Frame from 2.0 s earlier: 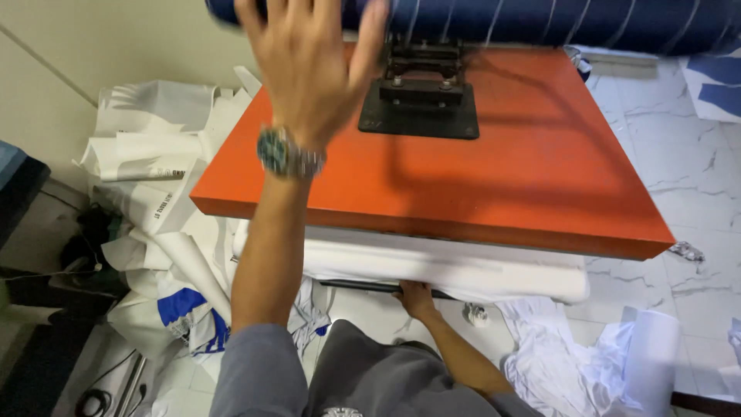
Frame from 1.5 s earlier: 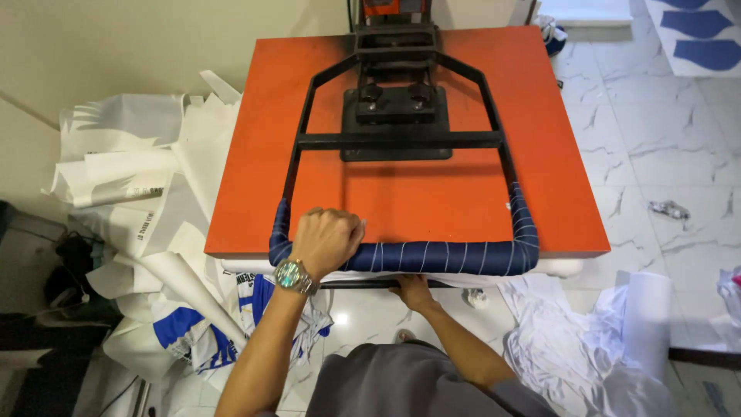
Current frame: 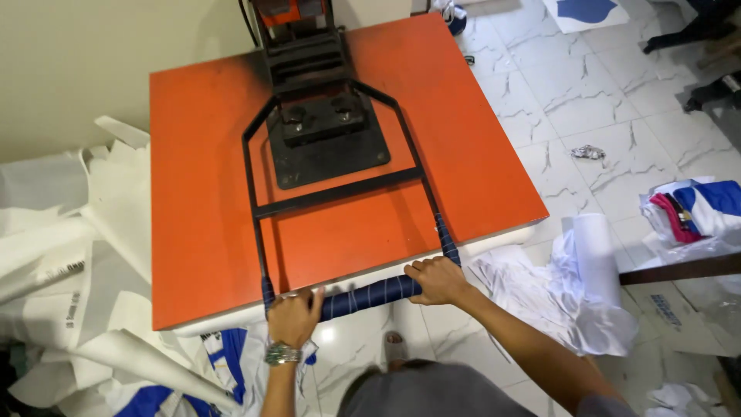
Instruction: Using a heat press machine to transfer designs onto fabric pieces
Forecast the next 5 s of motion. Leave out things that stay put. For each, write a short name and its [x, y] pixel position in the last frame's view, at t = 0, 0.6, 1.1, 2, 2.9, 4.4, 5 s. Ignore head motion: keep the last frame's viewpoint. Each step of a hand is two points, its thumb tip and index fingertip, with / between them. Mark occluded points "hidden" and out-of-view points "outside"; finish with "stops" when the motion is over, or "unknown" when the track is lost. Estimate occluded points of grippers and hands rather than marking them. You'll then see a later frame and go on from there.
orange heat press top with blue-wrapped handle: [336, 180] [332, 186] [335, 192] [328, 193] [328, 192] [328, 184] [332, 186]

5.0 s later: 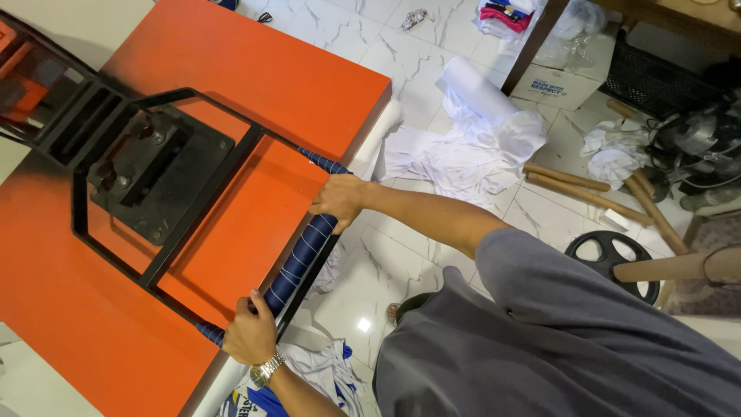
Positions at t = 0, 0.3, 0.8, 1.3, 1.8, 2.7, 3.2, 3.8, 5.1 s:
orange heat press top with blue-wrapped handle: [185, 197] [184, 198] [184, 198] [203, 199] stops

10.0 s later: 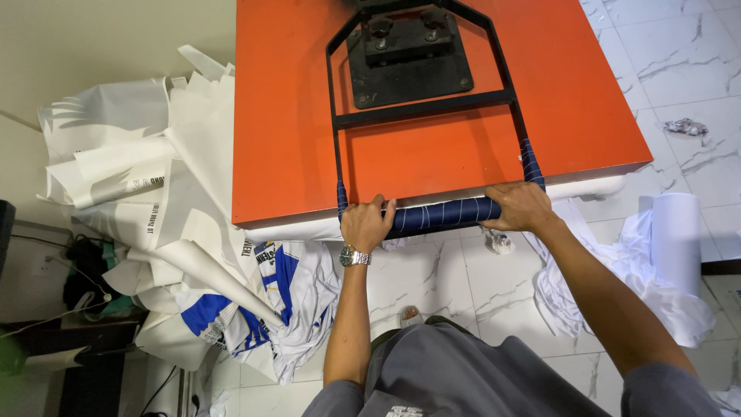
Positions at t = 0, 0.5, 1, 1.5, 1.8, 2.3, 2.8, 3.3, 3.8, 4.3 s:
orange heat press top with blue-wrapped handle: [421, 102] [421, 102] [422, 96] [425, 88] [427, 84] [421, 70] [422, 64] [420, 64] [425, 32] [427, 25]
left hand: [395, 202]/[382, 210] [396, 202]/[381, 208] [397, 202]/[383, 209] [418, 219]/[391, 219] [422, 218]/[390, 218] [417, 207]/[388, 213] [417, 205]/[389, 208] [416, 208]/[387, 215] [417, 183]/[399, 181] [401, 250]/[395, 237]
right hand: [483, 224]/[488, 198] [483, 225]/[486, 196] [483, 224]/[487, 196] [482, 226]/[486, 195] [482, 227]/[493, 204] [482, 224]/[497, 205] [485, 227]/[496, 206] [490, 226]/[497, 211] [507, 218]/[518, 189] [551, 180]/[549, 138]

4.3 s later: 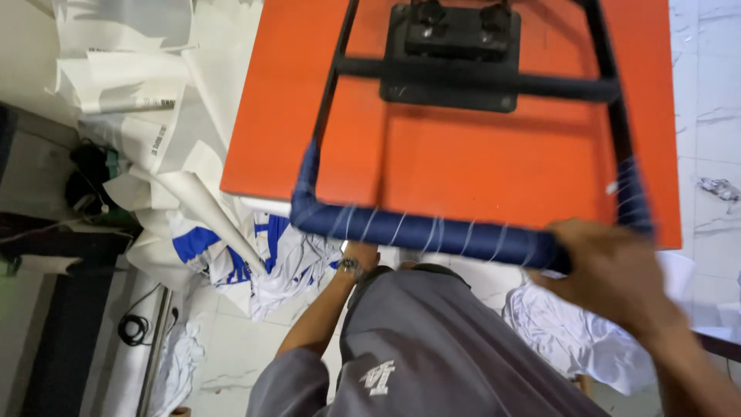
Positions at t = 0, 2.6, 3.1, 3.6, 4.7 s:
orange heat press top with blue-wrapped handle: [457, 87] [245, 146] stops
white cloth-covered sliding press bed: [428, 229] [401, 275] stops
white used transfer paper sheet: hidden [251, 186] [239, 146] [229, 109] [229, 109]
blue and white printed jersey fabric: hidden [76, 333] [76, 333] [76, 333] [154, 208]
left hand: [383, 256]/[382, 242] outside unknown

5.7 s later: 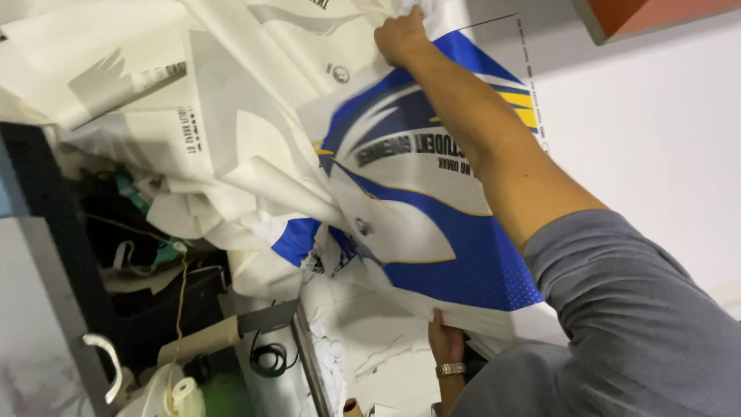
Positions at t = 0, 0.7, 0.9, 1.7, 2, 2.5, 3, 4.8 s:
blue and white printed jersey fabric: [423, 185] [425, 194] [424, 204] outside hidden hidden hidden hidden
left hand: [434, 307]/[441, 302] [375, 318]/[377, 317] [388, 309]/[378, 308] [520, 272]/[491, 254] [547, 290]/[529, 281] outside outside outside
right hand: [383, 43]/[381, 41] [320, 57]/[311, 57] [333, 87]/[315, 63] [466, 187]/[461, 170] outside outside outside unknown

